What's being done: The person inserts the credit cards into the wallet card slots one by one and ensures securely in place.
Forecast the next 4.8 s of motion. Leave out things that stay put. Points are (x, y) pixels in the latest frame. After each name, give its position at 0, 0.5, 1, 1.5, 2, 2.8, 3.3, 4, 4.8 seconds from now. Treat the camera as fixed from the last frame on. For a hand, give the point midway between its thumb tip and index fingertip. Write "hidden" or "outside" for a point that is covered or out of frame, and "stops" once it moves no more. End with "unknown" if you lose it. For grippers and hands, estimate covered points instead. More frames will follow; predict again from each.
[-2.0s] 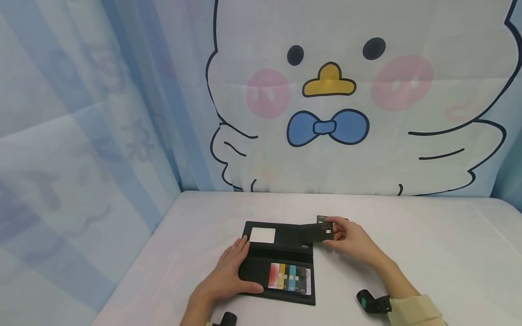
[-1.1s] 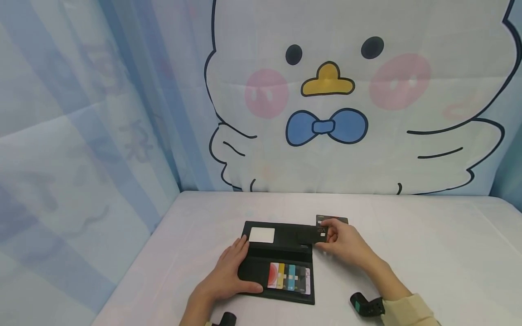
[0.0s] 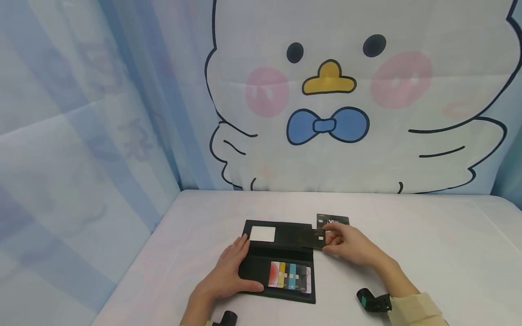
black chip card: (312, 238) (310, 237) (305, 236) (302, 237) stops
right hand: (323, 239) (320, 238) (309, 235) (304, 235) (302, 235) (319, 224) (335, 220) (339, 224) (344, 227)

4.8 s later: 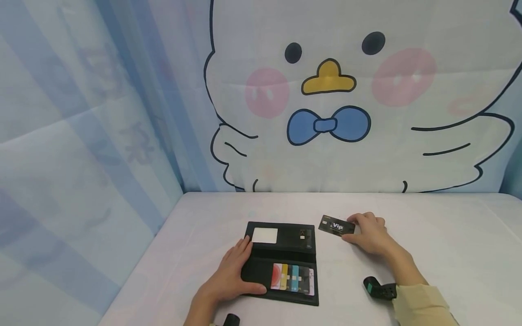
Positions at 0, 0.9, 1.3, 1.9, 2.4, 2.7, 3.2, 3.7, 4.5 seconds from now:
black VIP card: (337, 226) (336, 227) (336, 228) (334, 226) (325, 225) (317, 228) (311, 236) stops
right hand: (347, 228) (344, 226) (343, 229) (340, 226) (331, 227) (323, 229) (318, 236) (316, 237) (321, 237)

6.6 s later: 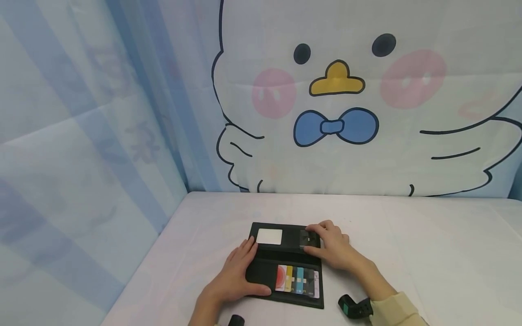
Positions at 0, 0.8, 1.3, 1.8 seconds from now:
right hand: (306, 238) (304, 238) (318, 231) (331, 241)

